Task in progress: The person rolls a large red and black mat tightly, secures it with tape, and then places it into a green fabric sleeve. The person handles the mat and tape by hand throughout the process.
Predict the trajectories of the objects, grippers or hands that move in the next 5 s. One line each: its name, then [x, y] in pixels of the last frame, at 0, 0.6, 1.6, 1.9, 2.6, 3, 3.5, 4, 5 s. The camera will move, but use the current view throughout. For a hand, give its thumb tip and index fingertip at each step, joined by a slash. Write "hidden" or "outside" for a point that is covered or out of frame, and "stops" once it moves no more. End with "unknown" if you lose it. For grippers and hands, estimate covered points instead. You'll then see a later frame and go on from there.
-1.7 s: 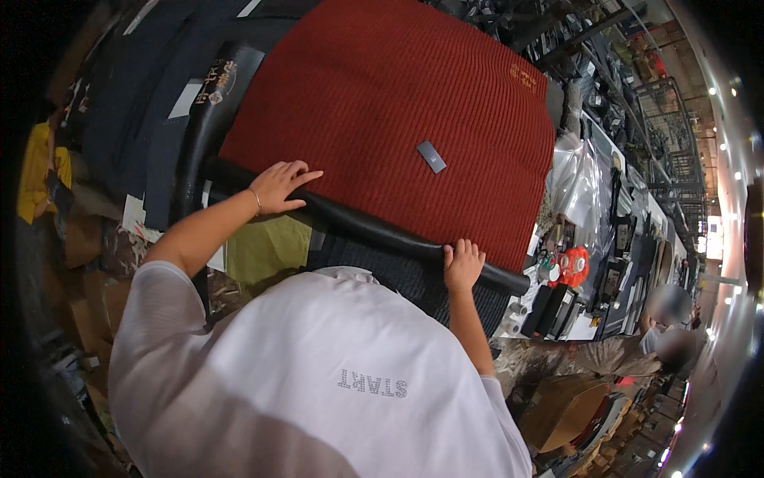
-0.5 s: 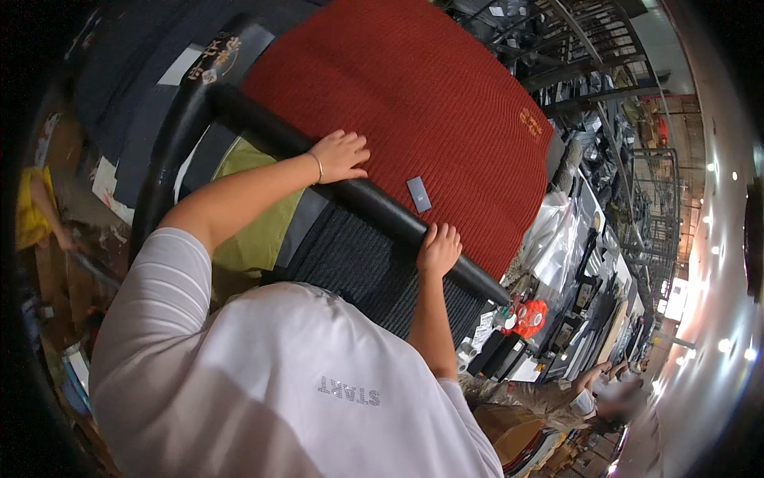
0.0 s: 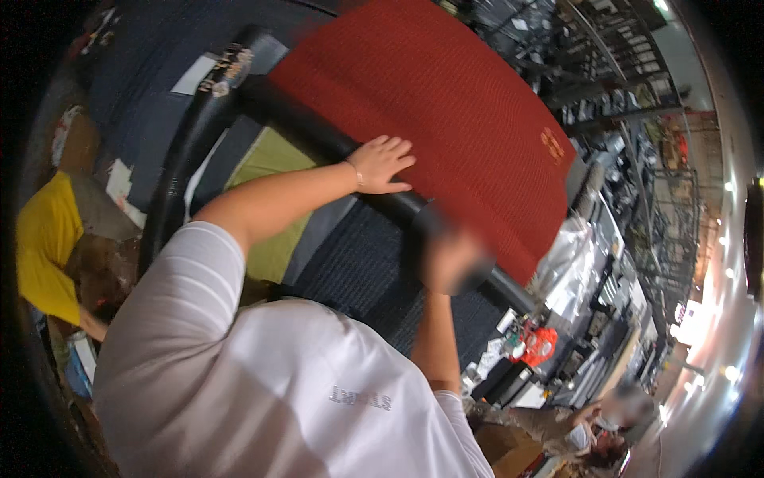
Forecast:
red and black mat: [406, 149] [421, 132] [383, 204] [397, 198] [427, 160] [391, 215] [386, 230] [404, 199] [403, 314]
left hand: [407, 188]/[404, 164] [387, 177]/[418, 153] [340, 272]/[348, 238] [382, 215]/[389, 191] [432, 183]/[422, 165] [348, 256]/[378, 232] [392, 221]/[402, 197] [424, 192]/[422, 168] [349, 312]/[391, 279]
right hand: [441, 232]/[458, 224] [439, 221]/[468, 196] [386, 313]/[415, 291] [407, 276]/[434, 261] [430, 228]/[461, 198] [397, 285]/[417, 260] [370, 302]/[406, 268] [410, 251]/[448, 213] [385, 329]/[410, 304]

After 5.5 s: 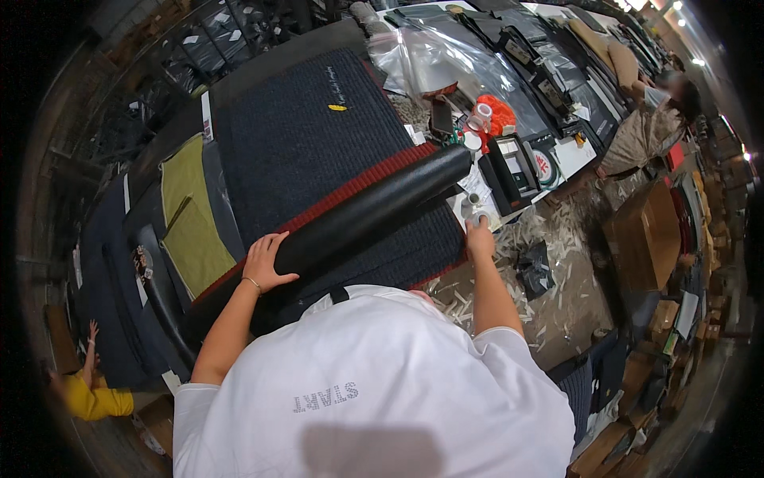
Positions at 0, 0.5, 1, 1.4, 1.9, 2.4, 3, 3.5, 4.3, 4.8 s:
red and black mat: [334, 233] [316, 237] [300, 261] [296, 259] [303, 260] [293, 243] [266, 190] [254, 161] [242, 152] [256, 128]
clear tape roll: [475, 219] [382, 194] [301, 239] [307, 264] [312, 265] [288, 212] [261, 175] [298, 200] [236, 129] [347, 217]
left hand: [295, 277]/[287, 233] [292, 254]/[290, 232] [297, 238]/[295, 227] [272, 206]/[267, 203] [293, 242]/[296, 242] [300, 278]/[284, 246] [277, 208]/[261, 184] [264, 178]/[247, 143] [253, 167]/[232, 134] [247, 159]/[245, 116]
right hand: [467, 220]/[482, 219] [386, 203]/[380, 194] [304, 248]/[303, 239] [311, 272]/[310, 266] [316, 274]/[316, 267] [288, 212]/[291, 215] [270, 175]/[272, 167] [304, 201]/[309, 199] [250, 135]/[250, 135] [350, 214]/[355, 220]

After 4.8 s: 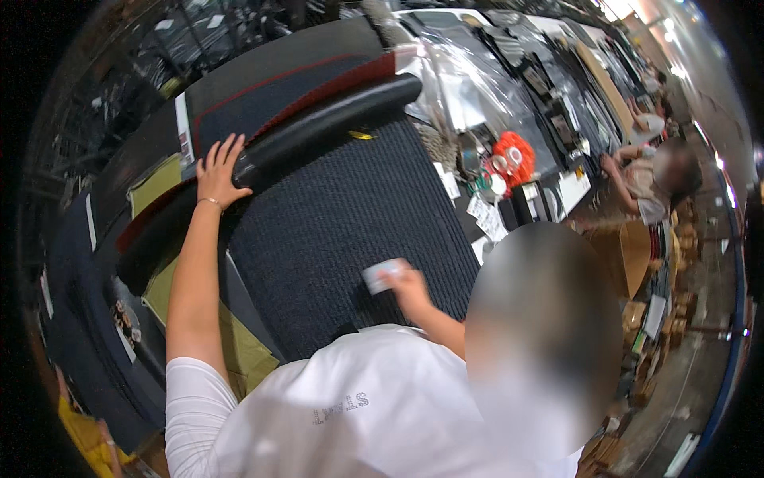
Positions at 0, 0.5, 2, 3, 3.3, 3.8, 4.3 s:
red and black mat: [257, 155] [283, 214] [297, 257] [354, 211] [366, 217] [396, 268] [403, 271]
green woven sleeve: [239, 347] [239, 347] [225, 397] [188, 335] [193, 332] [195, 309] [233, 353]
left hand: [245, 195]/[241, 140] [272, 237]/[275, 197] [209, 372]/[197, 372] [230, 370]/[229, 361] [247, 388]/[240, 374] [234, 383]/[231, 376] [297, 334]/[293, 330]
right hand: [384, 272]/[386, 275] [500, 257]/[511, 250] [359, 299]/[365, 257] [401, 269]/[416, 241] [401, 273]/[416, 242] [378, 312]/[369, 295] [317, 351]/[319, 348]

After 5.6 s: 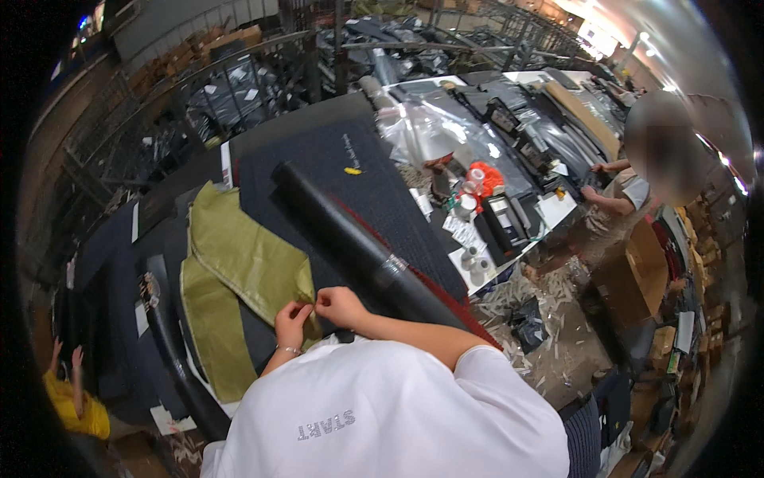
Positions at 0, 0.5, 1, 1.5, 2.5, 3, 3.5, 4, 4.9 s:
red and black mat: [382, 261] [381, 261] [364, 249] [371, 258] [441, 336] [440, 322] [443, 316] [446, 303] [426, 330]
green woven sleeve: [251, 257] [259, 256] [266, 262] [268, 266] [266, 260] [275, 259] [278, 269] [278, 247] [248, 272]
left hand: [306, 305]/[306, 307] [301, 309]/[304, 299] [334, 333]/[344, 307] [337, 337]/[350, 311] [322, 314]/[321, 307] [333, 305]/[334, 308] [369, 301]/[373, 296] [326, 311]/[320, 311] [337, 281]/[328, 269]
right hand: [317, 307]/[322, 305] [345, 279]/[344, 255] [351, 261]/[377, 235] [371, 284]/[389, 256] [484, 360]/[478, 325] [482, 340]/[480, 314] [482, 336]/[476, 310] [480, 313]/[474, 311] [467, 333]/[461, 333]

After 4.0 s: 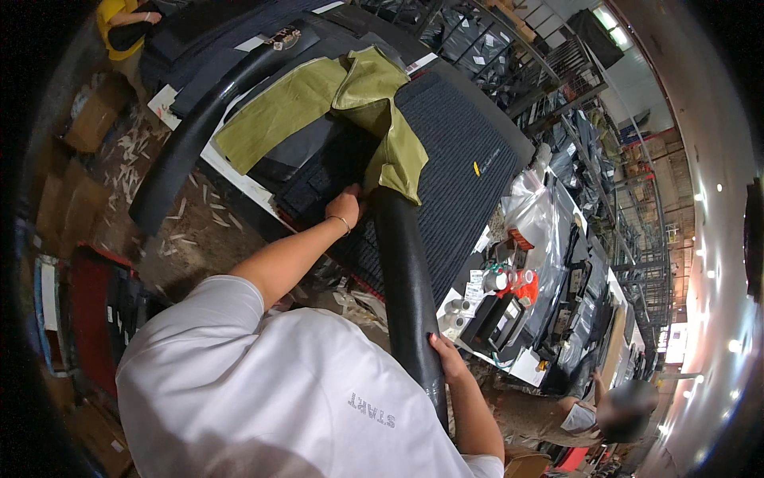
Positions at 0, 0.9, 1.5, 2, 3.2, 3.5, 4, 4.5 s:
red and black mat: [412, 305] [383, 296] [392, 298] [385, 302] [387, 314] [386, 306] [411, 315] [449, 207]
green woven sleeve: [388, 131] [359, 112] [396, 157] [385, 155] [420, 188] [393, 170] [416, 174] [502, 108]
left hand: [351, 200]/[346, 196] [387, 195]/[392, 183] [334, 237]/[332, 229] [359, 272]/[342, 258] [382, 283]/[416, 252] [353, 251]/[362, 218] [371, 282]/[370, 279] [452, 152]/[454, 152]
right hand: [428, 334]/[421, 331] [407, 329]/[398, 328] [408, 329]/[391, 333] [405, 322]/[390, 324] [413, 314]/[388, 322] [413, 307]/[391, 316] [433, 277]/[425, 271] [499, 174]/[491, 178]

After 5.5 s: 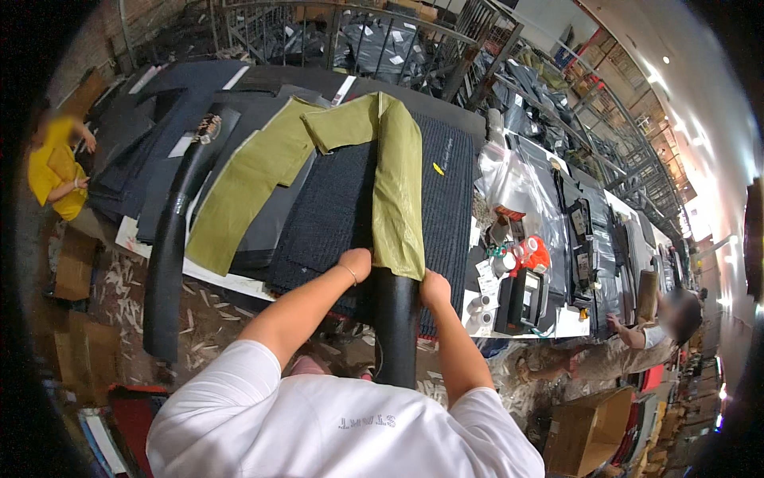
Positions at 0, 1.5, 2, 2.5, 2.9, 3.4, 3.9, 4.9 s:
green woven sleeve: [399, 173] [395, 221] [403, 233] [412, 226] [429, 227] [430, 204] stops
green woven sleeve: [253, 179] [253, 179] [253, 179] [253, 179] [253, 179] [257, 184] [269, 173] [284, 213]
left hand: [366, 264]/[365, 264] [336, 333]/[338, 332] [357, 321]/[355, 311] [383, 358]/[385, 359] [237, 278]/[238, 275] [231, 251]/[227, 258] [274, 251]/[267, 244] [233, 274]/[223, 267]
right hand: [428, 280]/[425, 276] [415, 354]/[411, 354] [412, 338]/[406, 329] [402, 325]/[403, 319] [429, 335]/[446, 322] [360, 288]/[364, 272] [271, 253]/[282, 244] [355, 271]/[350, 274]

